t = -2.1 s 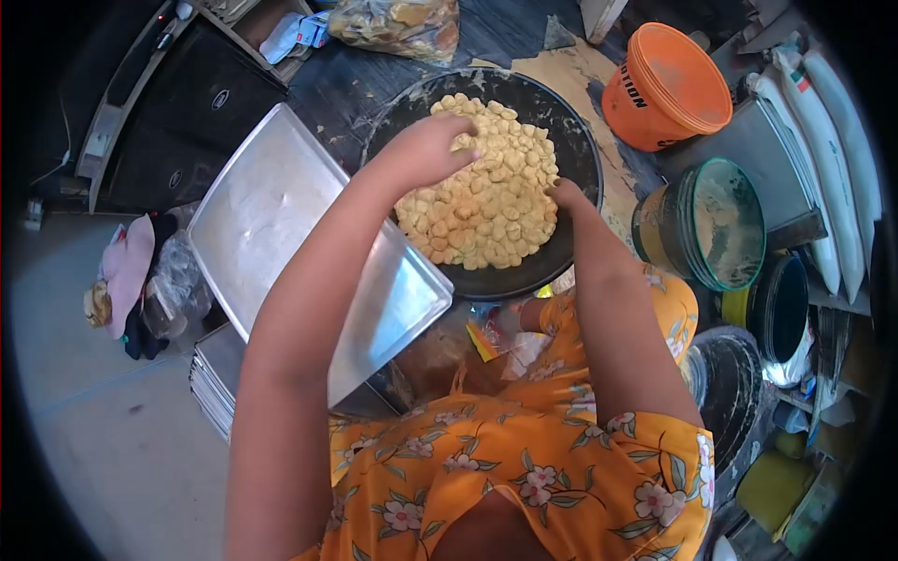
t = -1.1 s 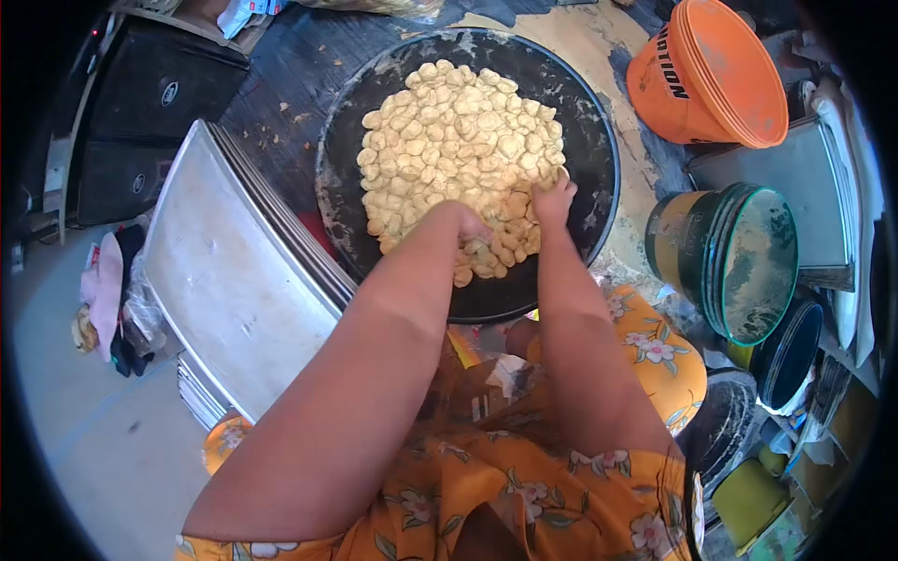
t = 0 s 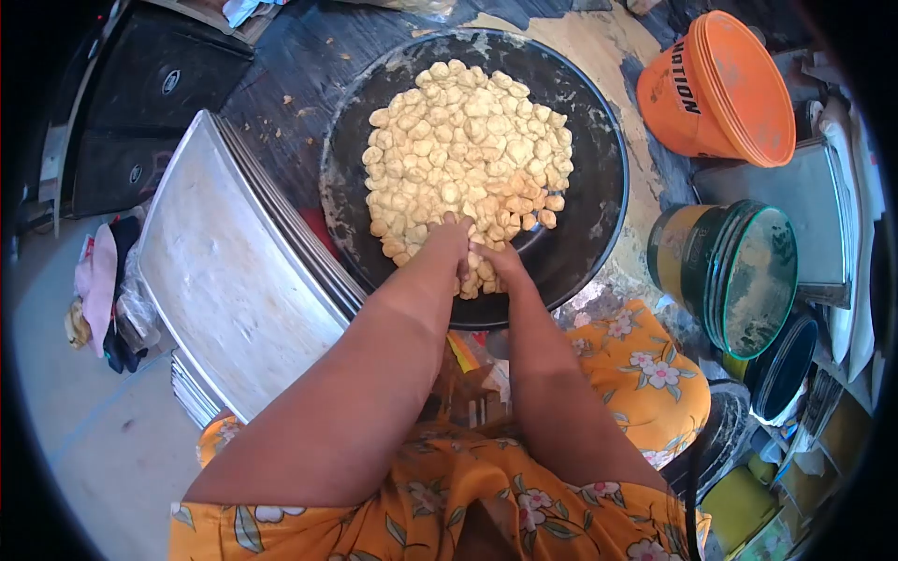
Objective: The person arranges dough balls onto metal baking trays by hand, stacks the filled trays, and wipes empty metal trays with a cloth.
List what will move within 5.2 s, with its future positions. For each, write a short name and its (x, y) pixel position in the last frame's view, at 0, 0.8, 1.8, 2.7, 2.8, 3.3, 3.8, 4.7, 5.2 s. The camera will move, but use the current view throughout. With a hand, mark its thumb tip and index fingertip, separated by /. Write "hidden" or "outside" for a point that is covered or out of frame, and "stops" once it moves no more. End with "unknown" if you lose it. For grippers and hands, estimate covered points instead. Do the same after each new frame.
yellow dough ball: hidden hidden (147, 243) (160, 209) (160, 205) (154, 214) stops
yellow dough ball: hidden hidden (140, 282) (139, 265) stops
yellow dough ball: hidden hidden hidden hidden hidden (161, 208) (175, 165) (154, 204) (154, 204)
large clump of dough balls: (477, 269) (222, 284) (225, 350) stops
left hand: (462, 279)/(469, 223) (228, 340)/(174, 260) (153, 284)/(136, 262) (146, 264)/(136, 248) (146, 264)/(133, 244) (145, 269)/(124, 247) (148, 279)/(137, 262) (158, 307)/(154, 293) (145, 297)/(136, 282)
right hand: (473, 244)/(481, 235) (189, 301)/(223, 207) (155, 257)/(141, 235) (166, 222)/(150, 202) (171, 228)/(160, 199) (160, 212)/(165, 195) (165, 161)/(177, 142) (171, 207)/(163, 177) (214, 278)/(201, 246)

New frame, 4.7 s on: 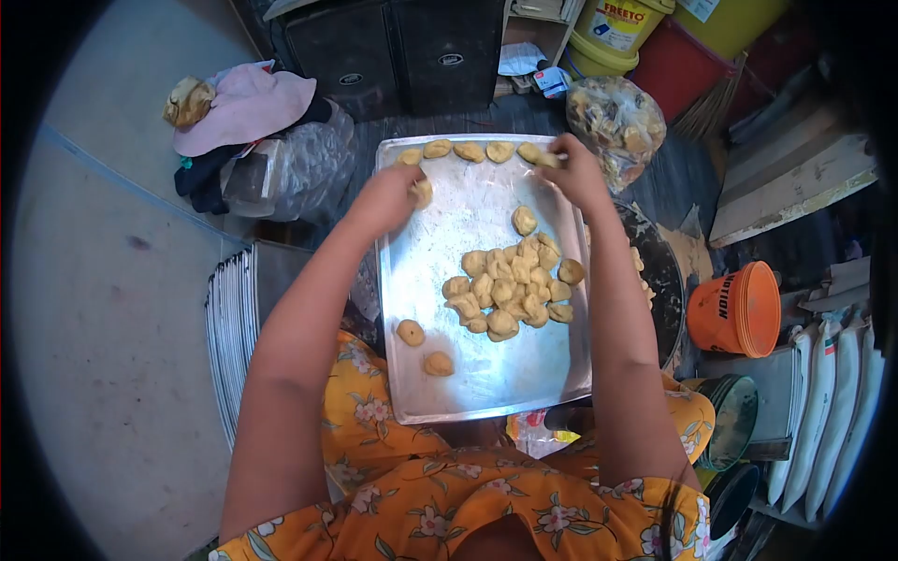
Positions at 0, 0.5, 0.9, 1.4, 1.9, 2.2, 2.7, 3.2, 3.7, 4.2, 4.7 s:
yellow dough ball: (410, 332) (410, 332) (410, 332) (410, 332) (410, 332) (410, 332) (418, 285) hidden hidden hidden hidden
left hand: (418, 198)/(420, 185) (411, 178)/(414, 158) (452, 181)/(448, 167) (470, 187)/(479, 174) (488, 192)/(495, 178) (486, 195)/(491, 184) (422, 295)/(422, 281) (441, 213)/(447, 193) (460, 226)/(469, 208) (472, 220)/(481, 201) (432, 245)/(431, 233)
right hand: (540, 171)/(553, 153) (518, 237)/(512, 209) (527, 237)/(522, 227) (542, 224)/(532, 214) (511, 183)/(513, 167) (550, 237)/(544, 226) (482, 298)/(471, 269) (472, 206)/(474, 184) (493, 271)/(490, 252) (506, 251)/(512, 234) (521, 262)/(519, 242)

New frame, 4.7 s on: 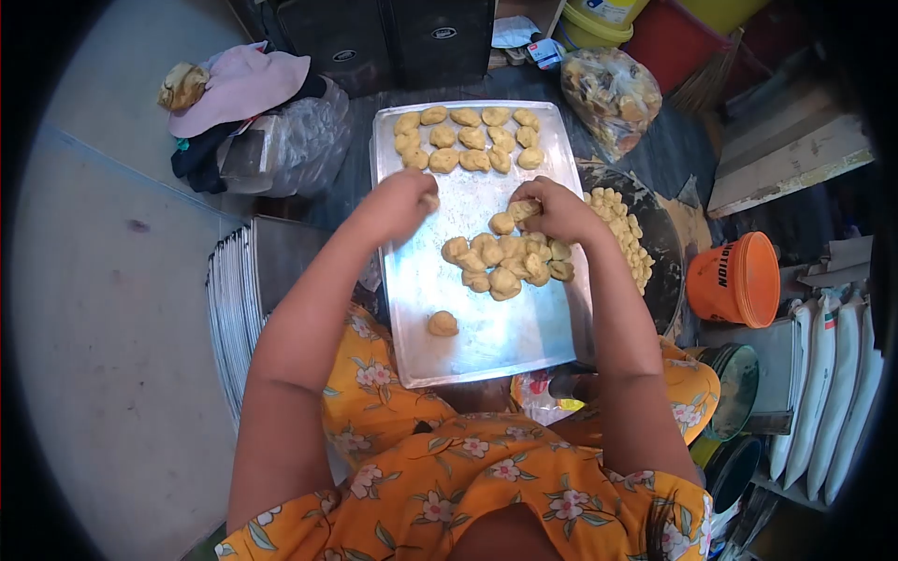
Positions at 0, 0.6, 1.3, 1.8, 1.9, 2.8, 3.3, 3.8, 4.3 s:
left hand: (431, 205)/(430, 194) (447, 194)/(449, 183) (488, 210)/(500, 188) (453, 270)/(457, 257) (443, 257)/(445, 245) (473, 232)/(482, 210) (496, 230)/(510, 213) (503, 283)/(515, 262) (423, 246)/(424, 222)
right hand: (520, 221)/(518, 201) (489, 190)/(491, 176) (536, 231)/(539, 218) (561, 233)/(562, 222) (562, 220)/(564, 206) (498, 233)/(503, 214) (542, 209)/(550, 193) (523, 285)/(522, 270) (468, 267)/(467, 236)

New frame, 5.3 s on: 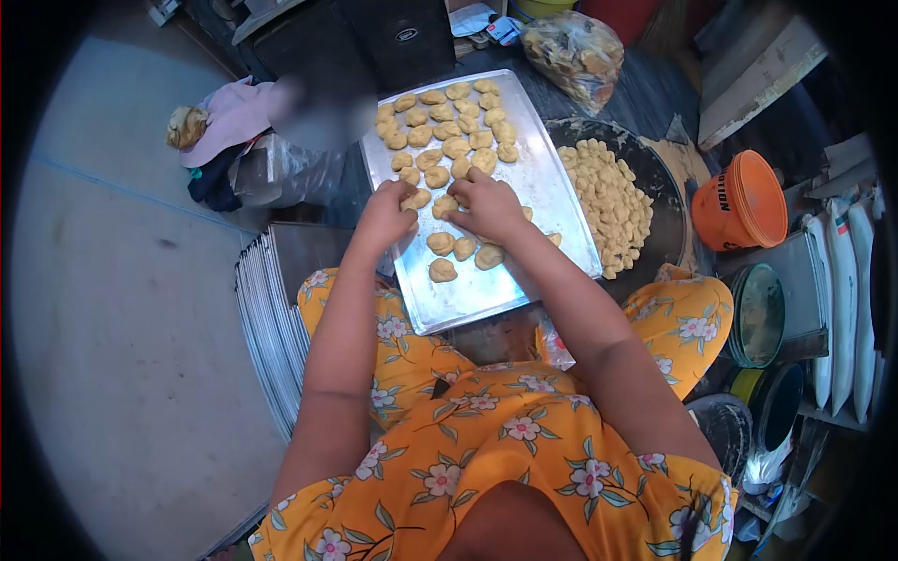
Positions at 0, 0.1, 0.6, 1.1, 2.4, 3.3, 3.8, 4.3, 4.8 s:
left hand: (411, 213)/(411, 186) (409, 203)/(408, 171) (436, 219)/(444, 201) (500, 176)/(505, 163) (448, 243)/(441, 226) (438, 218)/(430, 209) (447, 218)/(443, 198) (439, 237)/(435, 223) (457, 228)/(459, 212)
right hand: (451, 216)/(454, 195) (452, 210)/(457, 188) (486, 211)/(482, 189) (529, 172)/(524, 169) (484, 220)/(482, 210) (477, 147)/(473, 136) (465, 177)/(459, 167) (491, 211)/(488, 198) (480, 255)/(468, 237)

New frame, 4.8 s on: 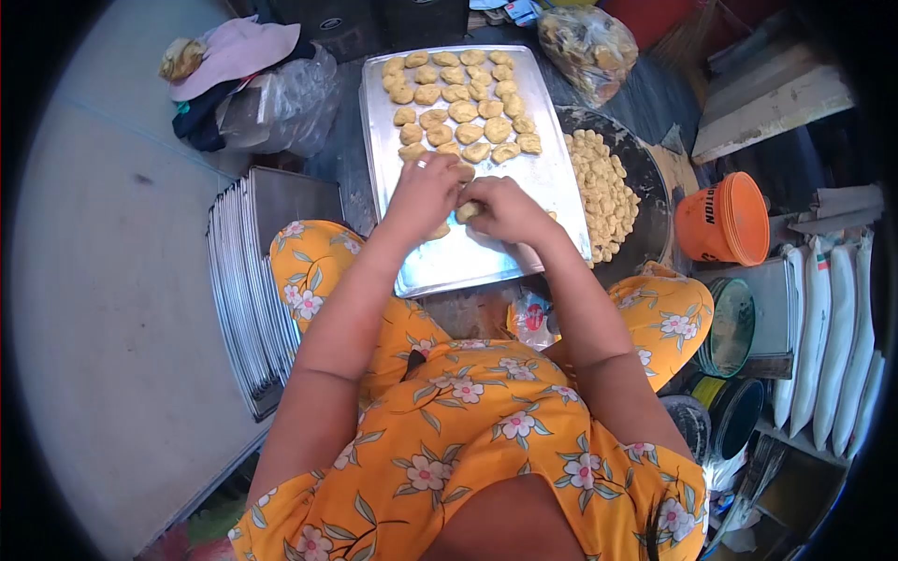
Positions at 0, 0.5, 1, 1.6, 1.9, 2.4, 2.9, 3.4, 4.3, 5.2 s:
handful of dough balls: hidden hidden hidden hidden hidden hidden (586, 252) (510, 202) (463, 240) (454, 247)
left hand: (455, 189)/(460, 174) (489, 180)/(494, 169) (497, 202)/(501, 179) (427, 210)/(434, 191) (449, 212)/(443, 176) (490, 233)/(481, 196) (489, 240)/(481, 204) (480, 182)/(498, 165) (448, 214)/(471, 201) (440, 210)/(462, 207)
right hand: (475, 220)/(465, 200) (519, 195)/(520, 174) (547, 179)/(547, 164) (475, 200)/(466, 191) (587, 153)/(598, 143) (535, 239)/(557, 230) (593, 240)/(586, 236) (503, 203)/(504, 174) (494, 208)/(492, 185) (545, 214)/(544, 199)

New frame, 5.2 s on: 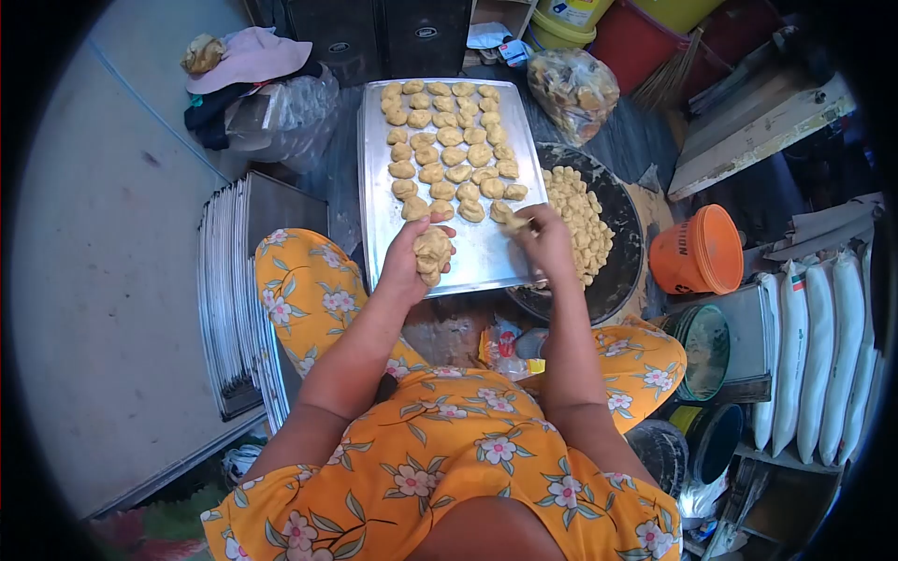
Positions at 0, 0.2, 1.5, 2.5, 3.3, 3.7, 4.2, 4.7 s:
handful of dough balls: (432, 254) (435, 251) (429, 233) (429, 230) (425, 228) (424, 229) (417, 256) (359, 234)
left hand: (422, 217)/(442, 218) (424, 214)/(444, 218) (429, 217)/(443, 211) (431, 216)/(441, 210) (427, 213)/(435, 206) (425, 213)/(434, 207) (433, 237)/(446, 225) (343, 215)/(356, 201)
right hand: (519, 232)/(518, 217) (524, 224)/(523, 207) (491, 108)/(502, 101) (499, 125)/(506, 121) (501, 131)/(513, 125) (502, 132)/(496, 123) (445, 237)/(426, 217) (414, 243)/(415, 229)

